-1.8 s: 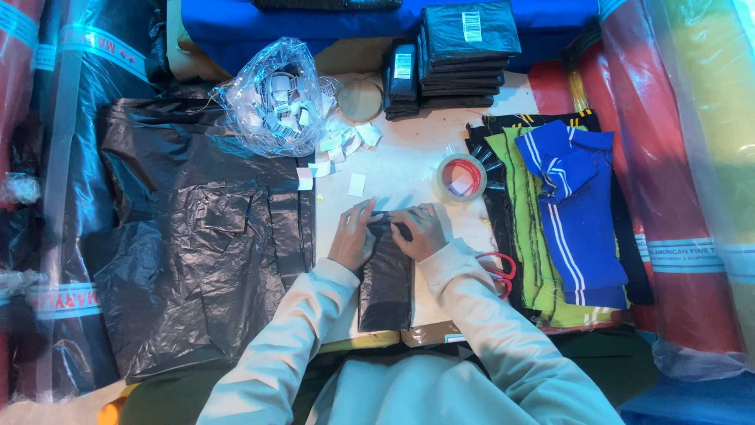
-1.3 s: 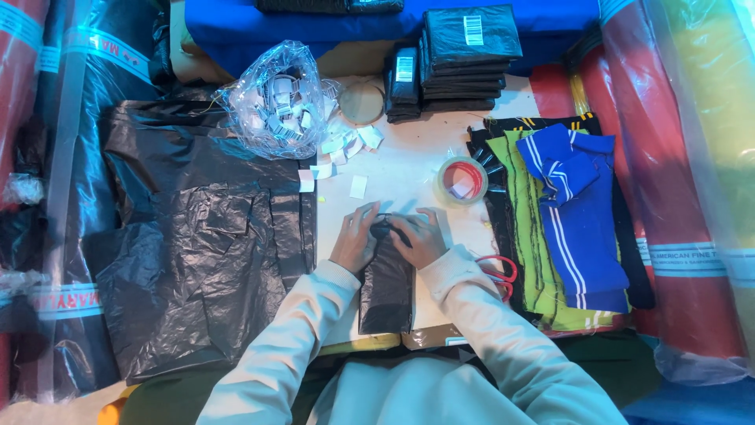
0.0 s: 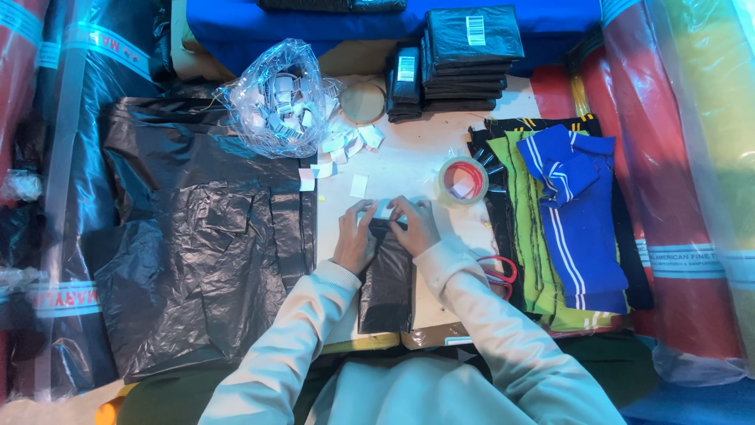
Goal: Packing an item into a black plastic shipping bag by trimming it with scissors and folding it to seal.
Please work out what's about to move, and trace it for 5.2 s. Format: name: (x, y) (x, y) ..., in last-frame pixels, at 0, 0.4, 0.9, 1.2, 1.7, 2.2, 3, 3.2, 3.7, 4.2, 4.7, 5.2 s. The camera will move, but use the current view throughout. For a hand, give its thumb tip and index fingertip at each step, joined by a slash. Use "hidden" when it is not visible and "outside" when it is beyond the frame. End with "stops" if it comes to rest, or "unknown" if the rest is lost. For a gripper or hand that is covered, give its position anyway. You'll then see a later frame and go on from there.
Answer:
black plastic-wrapped package: (386, 276) (386, 278) (388, 281) (391, 285) (387, 283) (394, 239) (386, 239) (383, 235) (392, 219) stops
left hand: (366, 231)/(376, 202) (367, 231)/(374, 205) (377, 242)/(385, 230) (375, 247)/(376, 231) (385, 314)/(366, 258) (358, 238)/(349, 202) (376, 243)/(380, 212) (385, 230)/(393, 198) (395, 244)/(372, 210) (394, 275)/(401, 256) (395, 285)/(391, 260) (388, 287)/(392, 270)
right hand: (390, 224)/(390, 210) (388, 229)/(390, 229) (393, 247)/(394, 243) (394, 258)/(395, 248) (400, 252)/(401, 246) (422, 276)/(427, 269) (413, 256)/(416, 239) (400, 269)/(405, 256) (391, 253)/(396, 245) (403, 268)/(409, 262) (405, 269)/(407, 269) (403, 275)/(409, 275)

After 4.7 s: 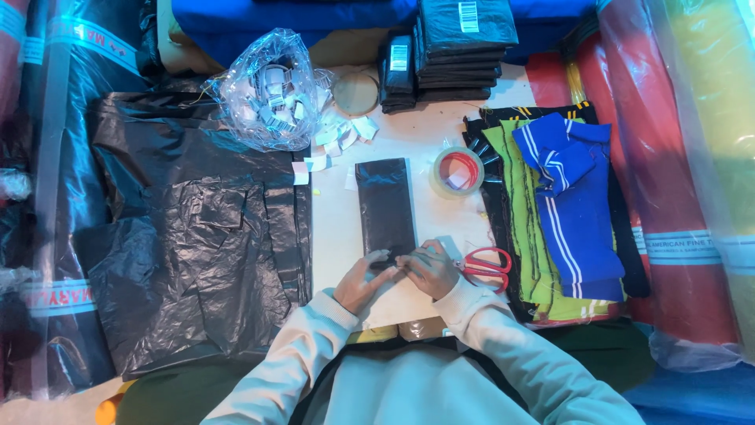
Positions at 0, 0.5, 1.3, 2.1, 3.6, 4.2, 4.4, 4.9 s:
left hand: (391, 278)/(387, 252) (384, 279)/(388, 263) (383, 259)/(377, 227) (382, 255)/(379, 207) (369, 268)/(356, 221) (379, 268)/(369, 223) (385, 267)/(375, 223) (384, 261)/(373, 217)
right hand: (400, 262)/(402, 261) (399, 267)/(404, 267) (396, 251)/(404, 251) (401, 252)/(407, 245) (386, 239)/(388, 233) (387, 233)/(393, 223) (389, 230)/(396, 225) (393, 260)/(402, 244)

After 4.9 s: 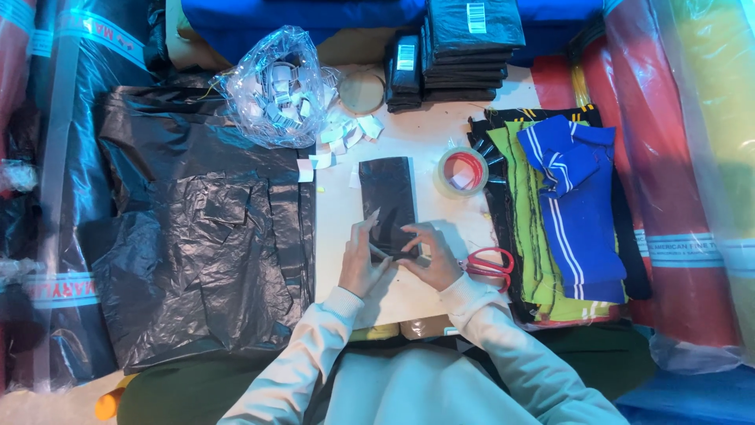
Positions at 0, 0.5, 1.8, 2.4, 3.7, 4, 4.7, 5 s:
black plastic-wrapped package: (388, 209) (390, 208) (389, 210) (389, 209) (391, 208) (390, 207) (402, 232) (407, 238)
left hand: (388, 260)/(379, 216) (386, 254)/(375, 246) (383, 253)/(363, 219) (381, 253)/(364, 214) (383, 251)/(373, 212) (380, 253)/(369, 216) (389, 255)/(338, 207) (386, 242)/(340, 195)
right hand: (398, 259)/(408, 243) (405, 247)/(411, 220) (398, 245)/(399, 227) (394, 260)/(387, 244) (410, 259)/(403, 246) (411, 267)/(409, 242) (415, 228)/(414, 221) (421, 228)/(421, 227)

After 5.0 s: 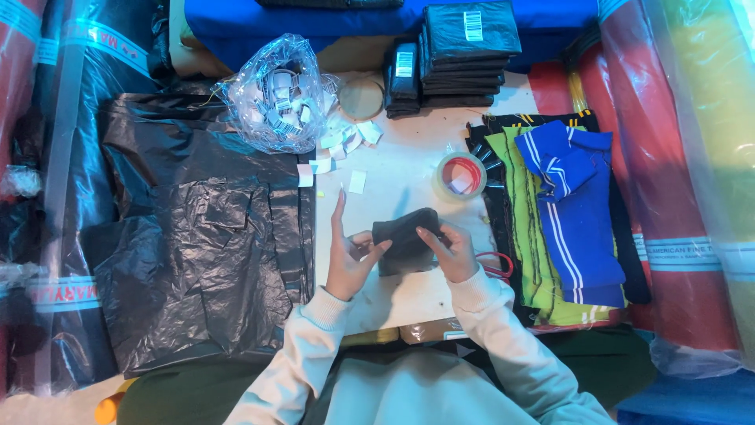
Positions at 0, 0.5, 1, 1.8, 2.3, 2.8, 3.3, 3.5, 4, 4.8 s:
black plastic-wrapped package: (406, 241) (408, 253) (407, 228) (383, 234) (396, 267) stops
left hand: (385, 244)/(339, 198) (387, 219)/(336, 174) (398, 198)/(335, 155) (402, 241)/(388, 208) (416, 243)/(401, 199) (418, 243)/(419, 214) (408, 234)/(390, 206) (384, 227)/(361, 198) (383, 230)/(377, 198) (381, 228)/(370, 198)
right hand: (419, 231)/(419, 229) (411, 208)/(417, 220) (424, 192)/(429, 188) (439, 225)/(436, 219) (423, 245)/(426, 231) (421, 237)/(434, 228) (422, 237)/(430, 229) (421, 236)/(430, 230) (415, 233)/(415, 224) (392, 229)/(388, 226)

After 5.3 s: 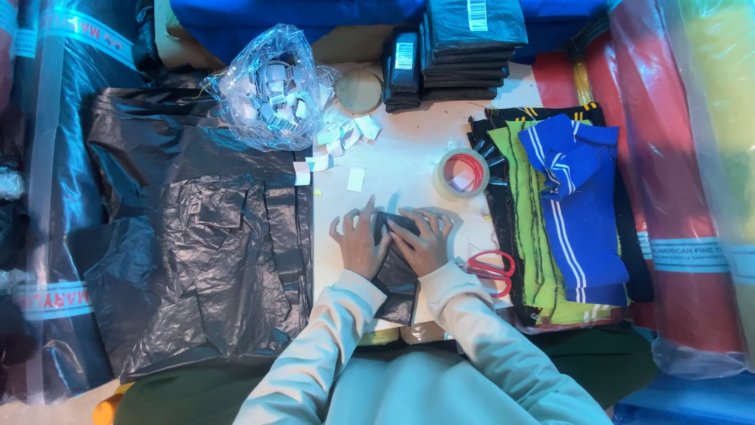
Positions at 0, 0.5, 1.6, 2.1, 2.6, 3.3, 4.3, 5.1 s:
black plastic-wrapped package: (395, 267) (396, 268) (399, 275) (403, 264) (405, 255) (402, 247) (396, 236) (396, 235)
left hand: (383, 230)/(370, 199) (383, 233)/(377, 202) (382, 275)/(352, 237) (375, 249)/(332, 218) (395, 273)/(349, 234) (387, 263)/(329, 222) (384, 261)/(387, 231) (374, 207)/(364, 170)
right hand: (393, 232)/(391, 226) (394, 239)/(396, 224) (407, 274)/(425, 261) (409, 253)/(408, 248) (405, 257)/(404, 258) (408, 257)/(415, 279) (418, 230)/(412, 211) (376, 253)/(373, 239)

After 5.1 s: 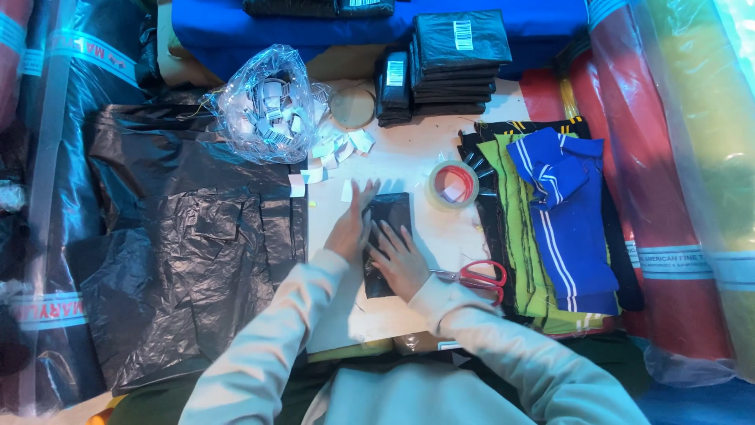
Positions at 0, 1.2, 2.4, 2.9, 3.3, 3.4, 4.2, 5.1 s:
black plastic-wrapped package: (388, 244) (383, 259) stops
left hand: (367, 217)/(356, 180) (343, 275)/(332, 243) (375, 253)/(383, 220) (378, 255)/(375, 217) (377, 251)/(372, 217) (376, 250)/(370, 217) (376, 254)/(374, 219) (355, 239)/(307, 204)
right hand: (369, 262)/(367, 248) (392, 263)/(388, 243) (392, 224)/(399, 220) (389, 237)/(389, 239) (385, 240)/(384, 236) (385, 240)/(382, 236) (389, 229)/(388, 221) (378, 231)/(381, 229)

